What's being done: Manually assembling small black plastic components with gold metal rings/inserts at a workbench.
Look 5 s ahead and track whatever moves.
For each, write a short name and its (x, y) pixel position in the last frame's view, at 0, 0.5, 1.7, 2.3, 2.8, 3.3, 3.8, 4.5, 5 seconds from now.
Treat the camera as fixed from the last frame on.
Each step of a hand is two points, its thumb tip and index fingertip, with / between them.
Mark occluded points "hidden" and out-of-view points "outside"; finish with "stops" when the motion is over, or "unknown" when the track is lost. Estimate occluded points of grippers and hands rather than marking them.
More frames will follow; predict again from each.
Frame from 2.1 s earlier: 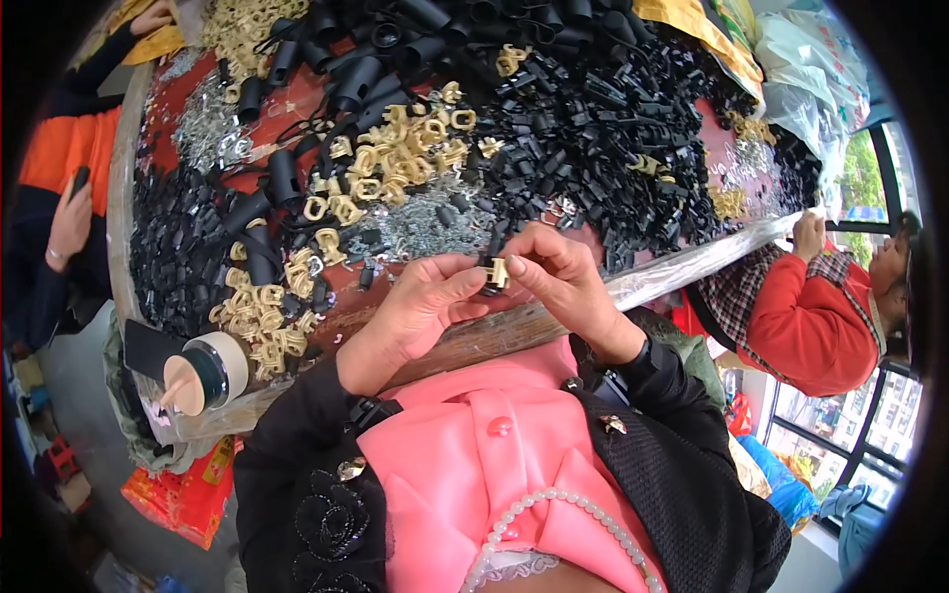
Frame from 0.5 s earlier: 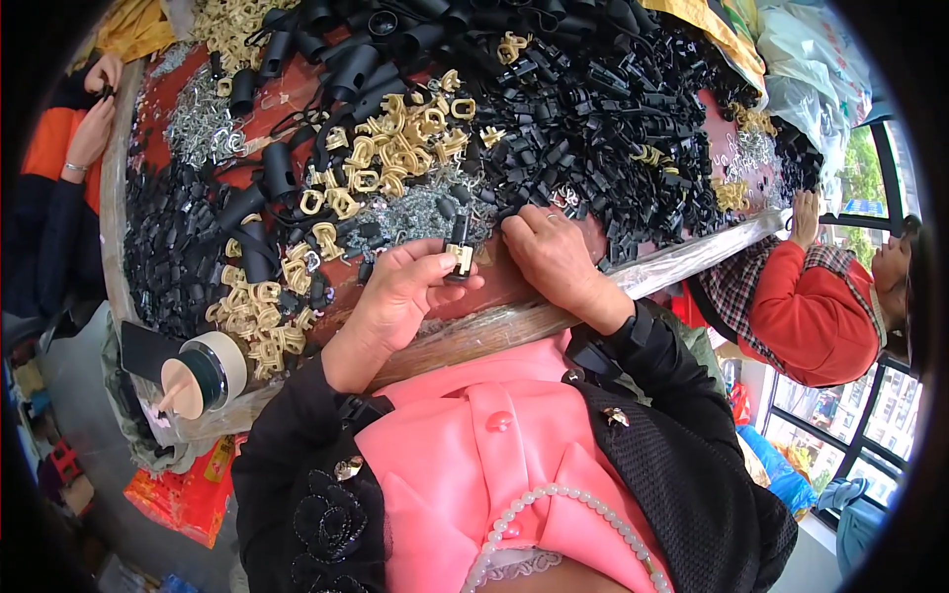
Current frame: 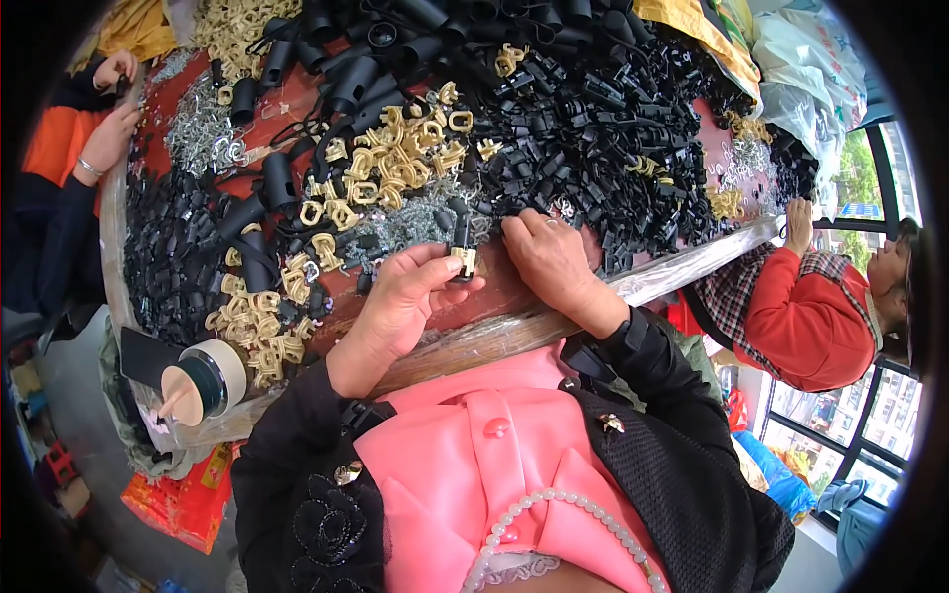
black plastic inner mechanism: (461, 251) (476, 252) (486, 267) (486, 274) (470, 264) (473, 260) (493, 257) (490, 276) (491, 268)
gold ring insert: (463, 262) (479, 265) (484, 272) (475, 274) (468, 276) (467, 271) (476, 272) (490, 273) (489, 262)
black plastic tube shell: hidden hidden hidden hidden (566, 4) (589, 91) (630, 204) (528, 282) (523, 276)
left hand: (447, 265)/(461, 261) (468, 265)/(477, 254) (477, 277)/(487, 265) (471, 274)/(492, 276) (456, 267)/(472, 257) (456, 266)/(469, 251) (475, 259)/(486, 243) (500, 281)/(501, 267) (503, 278)/(504, 250)
right hand: (512, 244)/(513, 236) (503, 266)/(505, 257) (498, 285)/(497, 262) (503, 277)/(504, 250) (560, 55)/(558, 40) (582, 98)/(599, 80) (654, 185)/(617, 167) (531, 272)/(515, 253) (527, 248)/(513, 235)

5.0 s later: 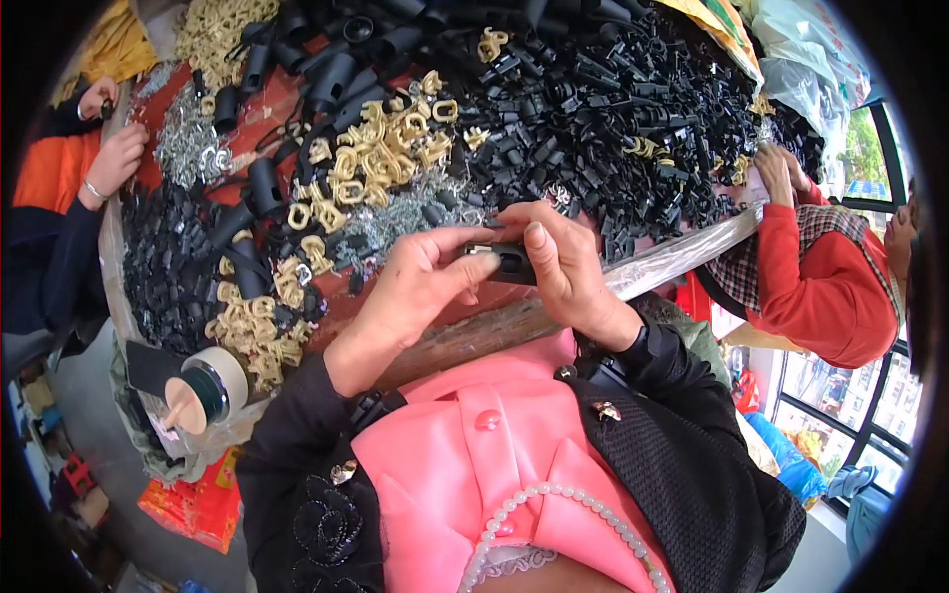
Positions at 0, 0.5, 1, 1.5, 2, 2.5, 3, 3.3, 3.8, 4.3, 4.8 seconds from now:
black plastic tube shell: (517, 264) (519, 273) (515, 273) (513, 269) (519, 274) (684, 318) (689, 388) hidden hidden hidden hidden
black plastic inner mechanism: hidden hidden hidden hidden hidden hidden hidden hidden hidden (626, 160) (505, 247)
left hand: (496, 267)/(497, 236) (491, 278)/(460, 198) (488, 277)/(482, 213) (484, 264)/(484, 221) (485, 269)/(486, 223) (537, 272)/(536, 219) (600, 152)/(610, 142) (584, 145)/(585, 136) (612, 166)/(608, 152) (604, 157)/(602, 148) (508, 254)/(523, 236)
right hand: (519, 235)/(505, 221) (583, 274)/(470, 221) (571, 279)/(472, 213) (571, 238)/(474, 205) (578, 244)/(488, 228) (734, 303)/(666, 277) (684, 393)/(699, 368) (674, 366)/(687, 337) (639, 352)/(648, 319) (623, 338)/(631, 303) (562, 268)/(561, 242)

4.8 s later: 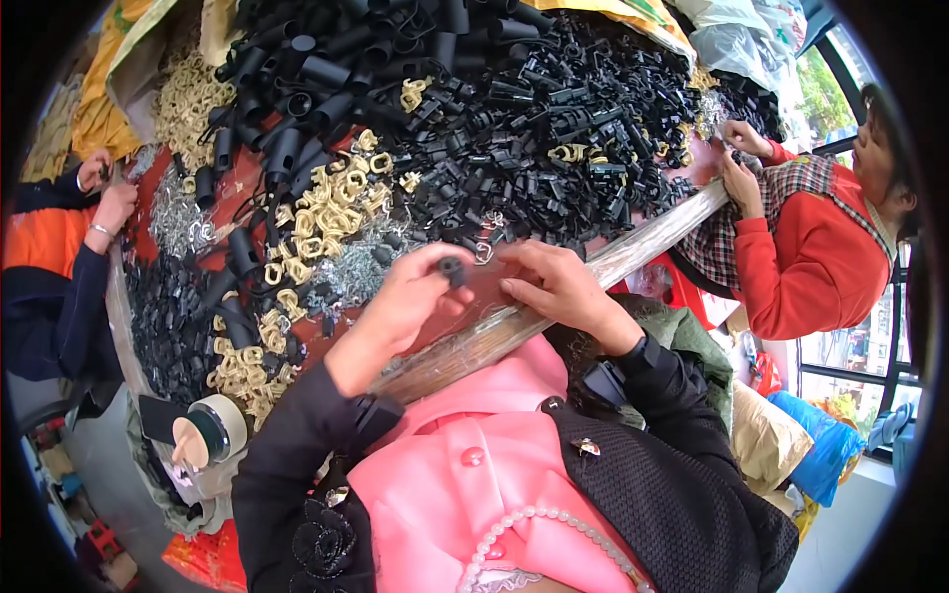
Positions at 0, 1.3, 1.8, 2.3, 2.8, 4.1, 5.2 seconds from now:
black plastic inner mechanism: (451, 271) (335, 317) (340, 309) (332, 299) (328, 295) (343, 294) (361, 301)
left hand: (455, 277)/(466, 258) (372, 313)/(368, 297) (372, 302)/(367, 294) (357, 296)/(356, 296) (351, 283)/(350, 288) (368, 287)/(366, 290) (390, 287)/(389, 296)
right hand: (512, 281)/(506, 257) (384, 294)/(384, 271) (378, 293)/(375, 282) (374, 288)/(371, 283) (390, 283)/(395, 265) (667, 403)/(703, 379) (411, 297)/(413, 293)

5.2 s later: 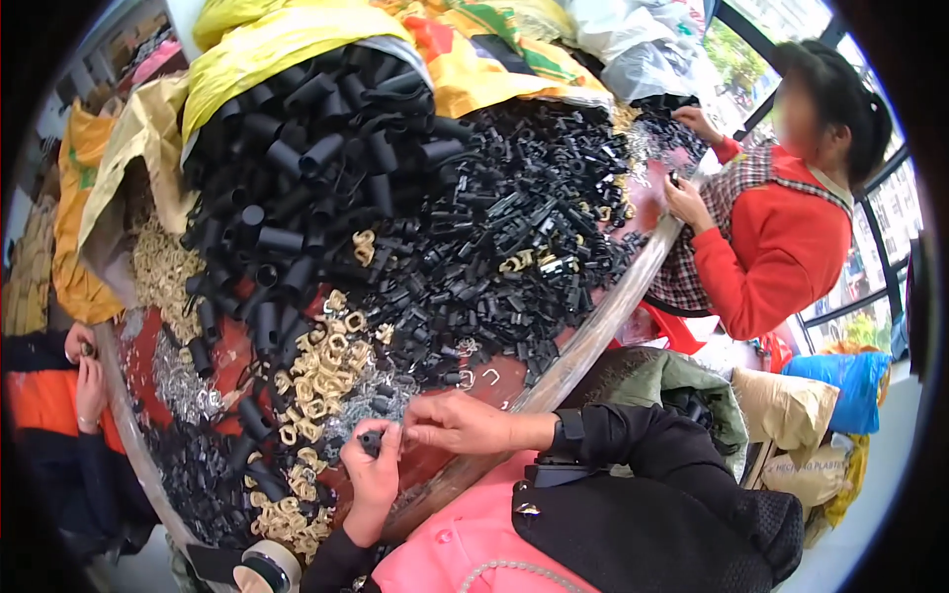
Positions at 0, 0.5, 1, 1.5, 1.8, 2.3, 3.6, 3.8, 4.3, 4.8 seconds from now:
black plastic inner mechanism: (371, 442) (369, 424) (397, 412) (417, 431) (423, 420) (384, 420) (381, 415) stops
small metal U-clip: hidden hidden hidden hidden hidden hidden hidden (404, 375) (393, 402) (404, 417)
left hand: (393, 426)/(394, 432) (391, 407)/(390, 415) (382, 412)/(394, 400) (403, 425)/(424, 415) (414, 429)/(434, 419) (373, 430)/(389, 420) (362, 428)/(377, 414) (365, 427)/(378, 409) (362, 425)/(377, 406) (360, 425)/(385, 408)
right hand: (413, 435)/(414, 429) (410, 419)/(411, 414) (424, 406)/(419, 400) (435, 434)/(428, 428) (436, 434)/(434, 430) (411, 365)/(399, 360) (401, 363)/(408, 357) (402, 364)/(409, 369) (398, 400)/(404, 403) (408, 411)/(411, 410)

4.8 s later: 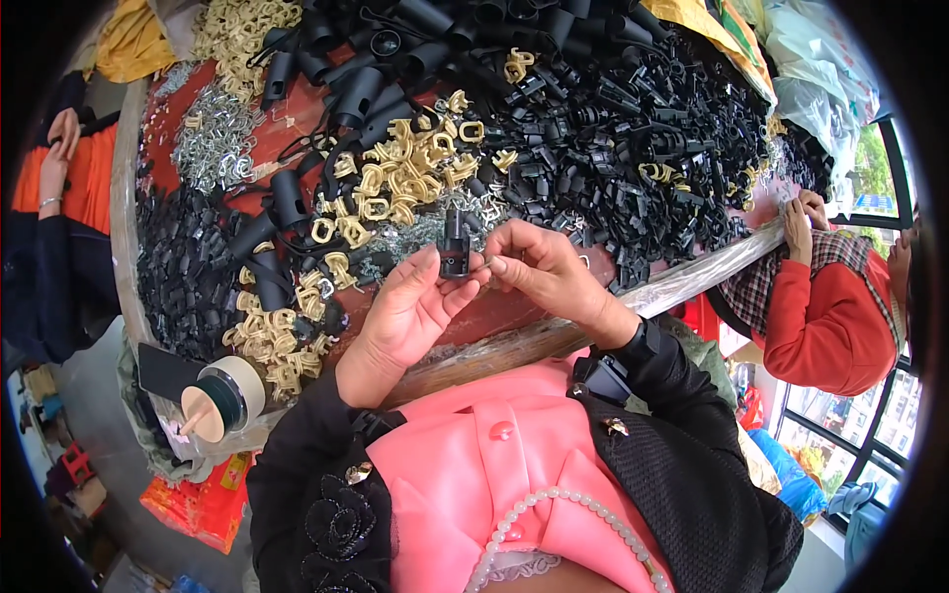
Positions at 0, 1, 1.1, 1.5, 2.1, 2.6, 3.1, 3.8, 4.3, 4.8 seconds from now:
black plastic inner mechanism: (454, 245) (481, 266) (481, 267) (471, 257) (486, 248) (474, 245) (487, 261) (485, 258) (475, 249) (512, 255)
gold ring insert: (504, 160) (504, 160) (504, 160) (507, 194) (511, 255) (515, 238) (497, 271) (485, 265) (476, 259) (503, 263)
small metal U-clip: (482, 265) (485, 292) (483, 294) hidden hidden hidden hidden hidden hidden hidden
left hand: (426, 253)/(462, 246) (462, 276)/(476, 268) (466, 279)/(479, 268) (456, 274)/(471, 261) (468, 272)/(484, 244) (460, 262)/(474, 243) (466, 273)/(482, 261) (472, 265)/(489, 264) (461, 260)/(482, 253) (493, 272)/(509, 261)
right hand: (492, 260)/(494, 261) (494, 280)/(507, 274) (495, 285)/(507, 273) (510, 165)/(517, 158) (499, 232)/(495, 249) (529, 232)/(520, 238) (503, 260)/(503, 267) (508, 246)/(514, 238) (552, 187)/(549, 178) (517, 284)/(524, 253)

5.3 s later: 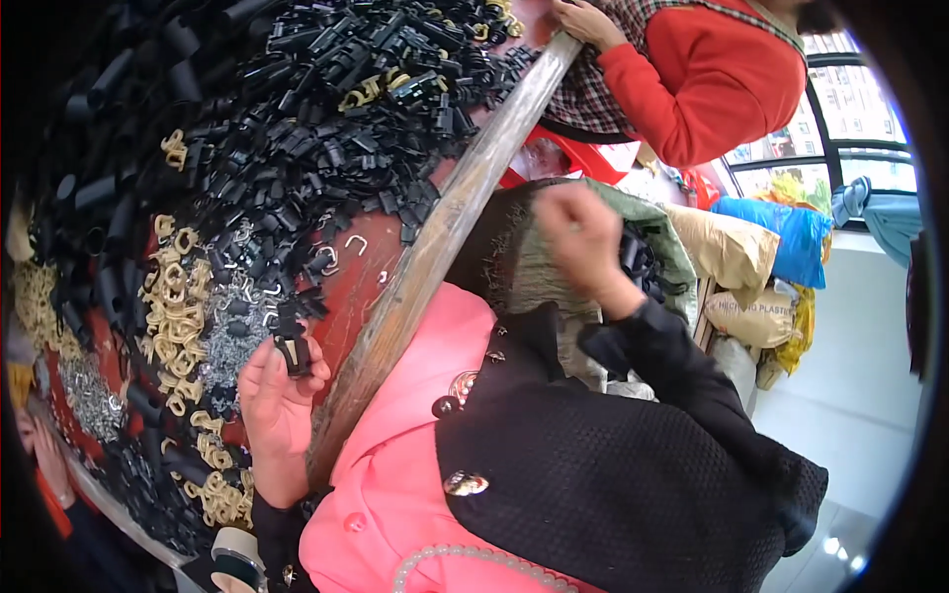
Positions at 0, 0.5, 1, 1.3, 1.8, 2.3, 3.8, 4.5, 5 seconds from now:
black plastic inner mechanism: (292, 345) (308, 353) (312, 334) (463, 194) (567, 134) (568, 130) (574, 190) (563, 176) (537, 168)
gold ring insert: (291, 353) (306, 358) (312, 342) (446, 206) (553, 139) (552, 135) (563, 192) (552, 180) (525, 171)
black plastic tube shell: hidden (605, 223) (635, 200) (532, 120) (538, 113) (541, 110) (520, 116) (523, 148) (522, 158)
small black plastic cap: (301, 351) (318, 357) (324, 340) hidden hidden hidden hidden hidden hidden
left hand: (274, 351)/(294, 324) (287, 356)/(306, 329) (293, 338)/(306, 298) (451, 216)/(423, 130) (562, 148)/(535, 77) (566, 142)/(536, 82) (560, 199)/(535, 104) (557, 190)/(526, 99) (534, 189)/(534, 109)
right hand: (540, 215)/(545, 210) (599, 221)/(617, 225) (627, 215)/(633, 197) (540, 154)/(531, 113) (567, 136)/(522, 101) (566, 142)/(522, 107) (543, 138)/(485, 130) (557, 159)/(492, 142) (560, 157)/(513, 151)

